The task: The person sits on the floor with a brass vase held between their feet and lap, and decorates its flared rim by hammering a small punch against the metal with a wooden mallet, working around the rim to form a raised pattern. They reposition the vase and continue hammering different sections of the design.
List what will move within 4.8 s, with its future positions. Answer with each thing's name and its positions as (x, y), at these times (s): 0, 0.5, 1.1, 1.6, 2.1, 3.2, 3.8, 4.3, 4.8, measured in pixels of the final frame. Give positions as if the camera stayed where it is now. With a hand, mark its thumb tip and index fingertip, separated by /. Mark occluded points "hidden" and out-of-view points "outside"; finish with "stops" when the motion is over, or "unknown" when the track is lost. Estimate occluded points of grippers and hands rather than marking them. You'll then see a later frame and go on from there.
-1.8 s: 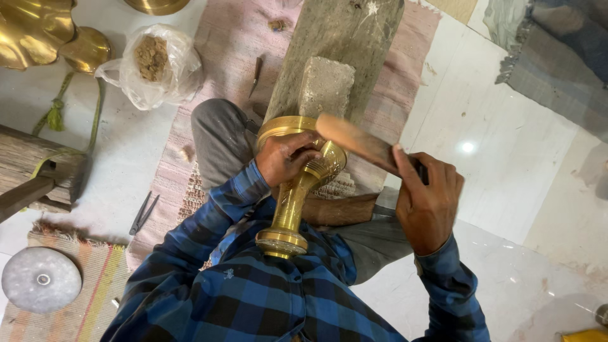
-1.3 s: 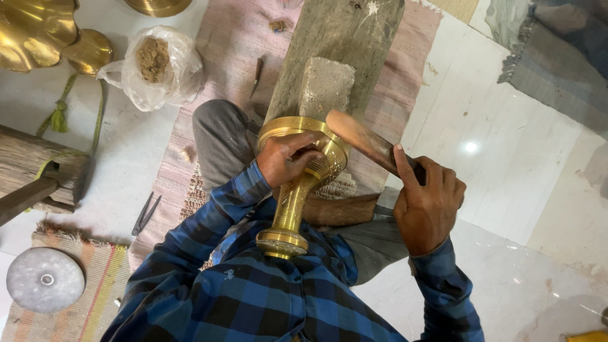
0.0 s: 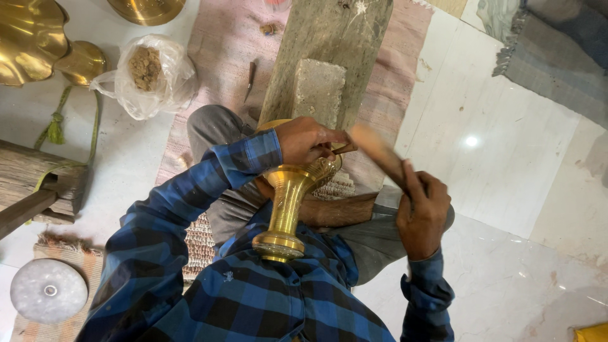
wooden mallet stick: (389, 163) (384, 163) (416, 168) (354, 194) (395, 210) (375, 200) (400, 215) (401, 216) (348, 194)
small metal punch: (342, 149) (339, 147) (338, 149) (344, 166) (345, 170) (345, 172) (344, 172) (343, 170) (338, 130)
left hand: (327, 154)/(352, 138) (326, 151)/(349, 138) (329, 156)/(348, 138) (334, 171)/(358, 163) (332, 173)/(360, 168) (328, 167)/(356, 173) (330, 176)/(354, 171) (330, 173)/(355, 164) (335, 145)/(348, 127)
right hand: (406, 194)/(413, 166) (401, 194)/(403, 165) (402, 192)/(430, 167) (354, 220)/(367, 190) (370, 222)/(399, 208) (368, 226)/(388, 206) (378, 227)/(404, 214) (377, 228)/(411, 218) (335, 225)/(354, 201)

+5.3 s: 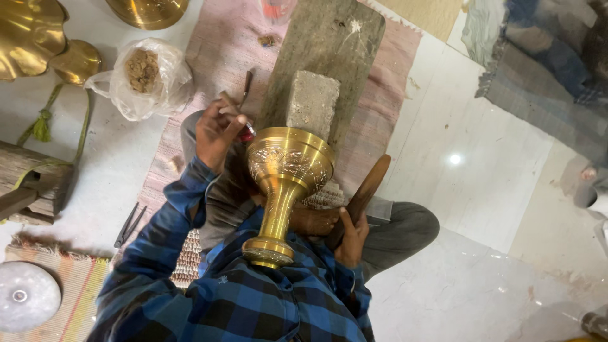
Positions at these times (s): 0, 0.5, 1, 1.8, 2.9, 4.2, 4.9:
wooden mallet stick: (362, 198) (335, 180) (353, 172) (378, 168) (396, 111) (361, 129) (359, 119)
small metal punch: (236, 111) (257, 183) (257, 184) (299, 128) (317, 130) (308, 126) (315, 130)
left hand: (245, 115)/(241, 101) (267, 191)/(261, 175) (267, 189)/(261, 176) (302, 140)/(305, 121) (317, 146)/(327, 123) (310, 142)/(311, 114) (313, 147)/(325, 121)
right hand: (342, 202)/(349, 192) (322, 166)/(317, 164) (334, 159)/(340, 160) (367, 185)/(380, 165) (387, 154)/(406, 117) (389, 160)/(380, 125) (387, 146)/(376, 113)

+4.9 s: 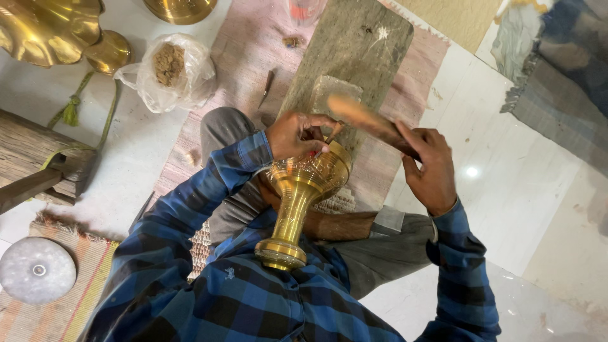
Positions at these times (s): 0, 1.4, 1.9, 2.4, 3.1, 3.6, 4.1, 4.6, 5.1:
wooden mallet stick: (377, 126) (421, 116) (377, 141) (414, 125) (373, 158) (409, 129) (420, 140) (368, 149) (390, 115)
small metal punch: (333, 134) (333, 139) (330, 136) (333, 140) (329, 144) (328, 146) (329, 147) (321, 140) (325, 142)
left hand: (329, 151)/(342, 126) (331, 153)/(344, 130) (327, 152)/(337, 127) (329, 155)/(342, 132) (326, 159)/(336, 140) (326, 158)/(335, 133) (324, 161)/(336, 136) (322, 155)/(322, 129) (323, 156)/(329, 131)
right hand: (403, 156)/(395, 122) (401, 156)/(427, 123) (395, 177)/(399, 141) (407, 156)/(426, 125) (400, 187)/(389, 155) (406, 164)/(414, 135) (407, 173)/(419, 150) (401, 173)/(387, 146) (394, 156)/(404, 119)

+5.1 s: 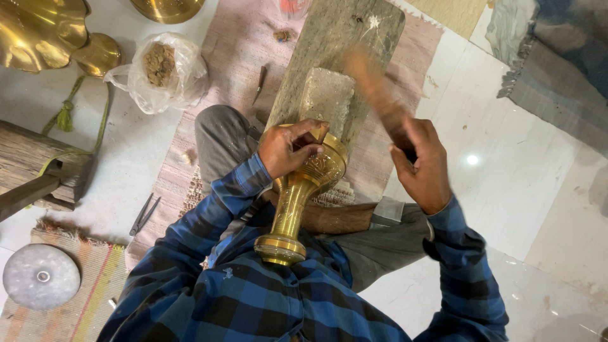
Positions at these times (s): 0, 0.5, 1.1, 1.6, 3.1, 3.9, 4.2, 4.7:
wooden mallet stick: (385, 105) (365, 135) (366, 128) (367, 145) (395, 145) (375, 157) (364, 157) (390, 140)
small metal punch: (321, 136) (321, 136) (324, 137) (321, 139) (324, 150) stops
left hand: (320, 150)/(324, 124) (321, 150)/(322, 124) (321, 151)/(327, 126) (321, 153)/(322, 128) (325, 163)/(334, 141) (324, 161)/(329, 137) (322, 163)/(322, 138) (323, 163)/(325, 139)
right hand: (391, 147)/(399, 108) (396, 166)/(385, 133) (413, 156)/(393, 126) (405, 167)/(384, 139) (407, 173)/(419, 141) (400, 188)/(393, 159) (402, 185)/(385, 157) (405, 173)/(415, 137)

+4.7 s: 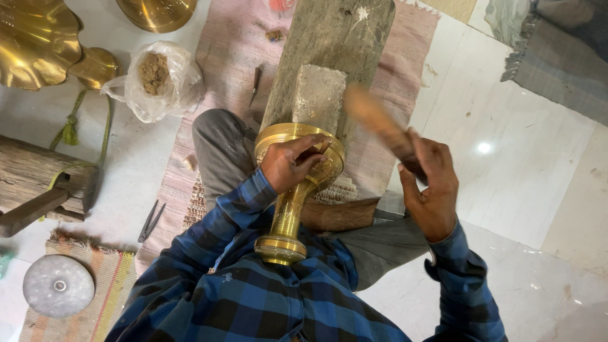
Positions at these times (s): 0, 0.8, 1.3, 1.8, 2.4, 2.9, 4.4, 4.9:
wooden mallet stick: (388, 133) (382, 145) (382, 150) (378, 155) (381, 176) (366, 151) (366, 134) (391, 120)
small metal punch: (321, 147) (326, 148) (326, 148) (325, 151) (291, 119) (313, 123) (301, 126) (299, 134)
left hand: (322, 160)/(322, 136) (325, 160)/(331, 140) (327, 160)/(331, 137) (325, 162)/(331, 144) (298, 133)/(295, 111) (317, 139)/(317, 110) (309, 134)/(299, 114) (312, 144)/(302, 121)
right hand: (405, 166)/(412, 128) (420, 170)/(409, 143) (415, 178)/(407, 149) (414, 184)/(402, 156) (365, 208)/(379, 188) (384, 184)/(388, 149) (407, 153)/(383, 126) (414, 125)/(381, 108)

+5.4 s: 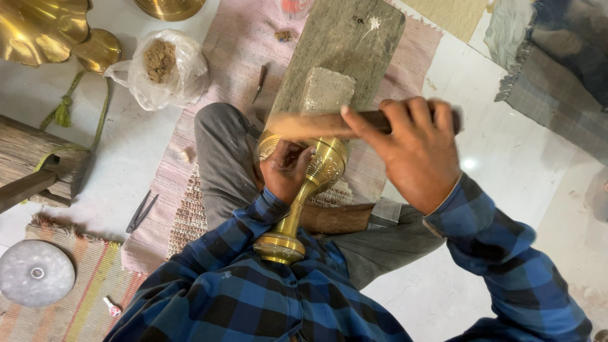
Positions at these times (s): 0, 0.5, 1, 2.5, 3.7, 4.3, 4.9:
wooden mallet stick: (361, 123) (371, 131) (366, 123) (343, 126) (361, 142) (358, 122) (359, 148)
right hand: (384, 132)/(347, 111) (394, 139)/(357, 118) (404, 136)/(362, 114) (392, 136)/(364, 113) (400, 165)/(379, 137) (399, 160)/(390, 121) (402, 159)/(370, 137)

